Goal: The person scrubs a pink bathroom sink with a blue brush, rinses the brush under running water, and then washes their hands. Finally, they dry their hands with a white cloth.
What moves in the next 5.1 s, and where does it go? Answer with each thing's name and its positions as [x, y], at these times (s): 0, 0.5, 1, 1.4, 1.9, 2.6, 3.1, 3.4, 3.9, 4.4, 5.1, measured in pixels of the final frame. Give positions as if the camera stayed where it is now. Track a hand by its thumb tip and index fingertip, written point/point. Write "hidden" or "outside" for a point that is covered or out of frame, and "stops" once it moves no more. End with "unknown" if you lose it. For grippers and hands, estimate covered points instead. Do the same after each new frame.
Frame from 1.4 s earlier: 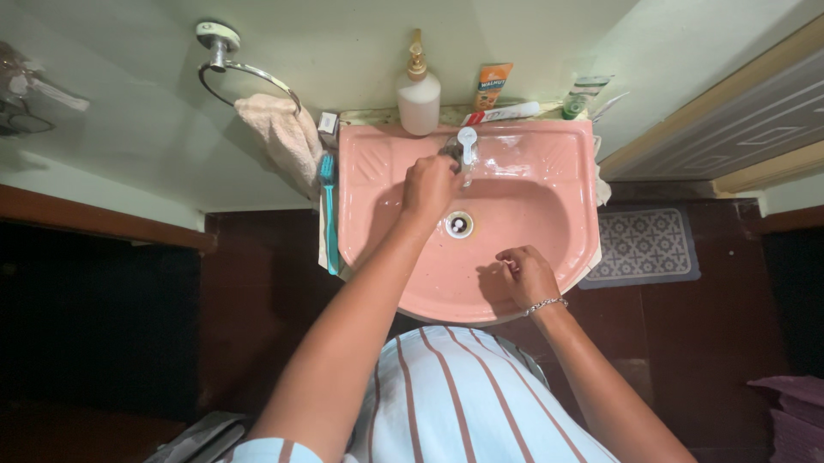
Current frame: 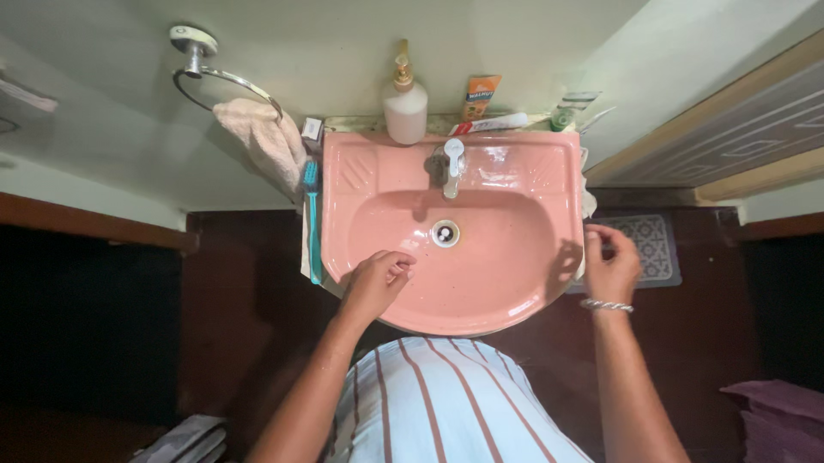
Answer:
white cloth: [588, 203] [597, 199] [640, 210] [591, 240] [476, 273] [464, 249] [489, 253] [476, 237] [512, 257] [485, 262] [502, 268]
left hand: [410, 275]/[411, 264] [410, 280]/[412, 267] [421, 282]/[420, 269] [449, 280]/[450, 267] [452, 276]/[442, 253] [416, 220]/[433, 213] [479, 233]/[500, 223] [445, 205]/[462, 201] [474, 246]/[479, 230] [453, 256]/[438, 235] [448, 247]/[459, 238]
right hand: [591, 235]/[591, 229] [590, 219]/[599, 209] [676, 197]/[673, 188] [650, 237]/[624, 219] [524, 247]/[489, 245] [500, 285]/[488, 268] [507, 310]/[499, 247] [518, 259]/[507, 247] [568, 234]/[540, 228] [545, 271]/[547, 232] [546, 252]/[528, 251]

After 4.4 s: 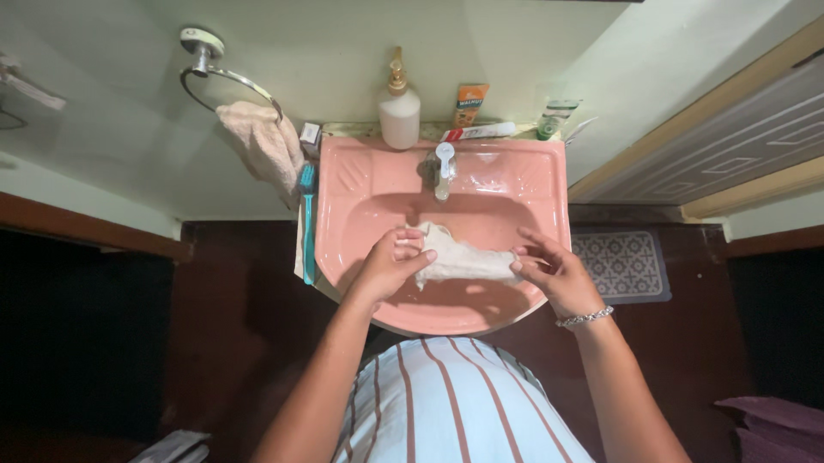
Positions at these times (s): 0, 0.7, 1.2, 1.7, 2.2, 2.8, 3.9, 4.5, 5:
white cloth: [461, 261] [476, 265] [499, 266] [470, 273] [477, 245] [474, 276] [503, 260] [536, 159] [530, 173]
left hand: [431, 255]/[417, 236] [425, 245]/[437, 238] [454, 288]/[462, 267] [436, 271]/[438, 253] [418, 264]/[428, 240] [413, 263]/[433, 237] [424, 275]/[424, 256] [339, 353]/[340, 350] [322, 402]/[320, 403]
right hand: [517, 270]/[521, 233] [517, 250]/[501, 250] [528, 259]/[513, 253] [507, 271]/[501, 266] [518, 276]/[509, 246] [525, 266]/[507, 255] [514, 266]/[519, 239] [545, 159]/[564, 145] [534, 189]/[535, 168]

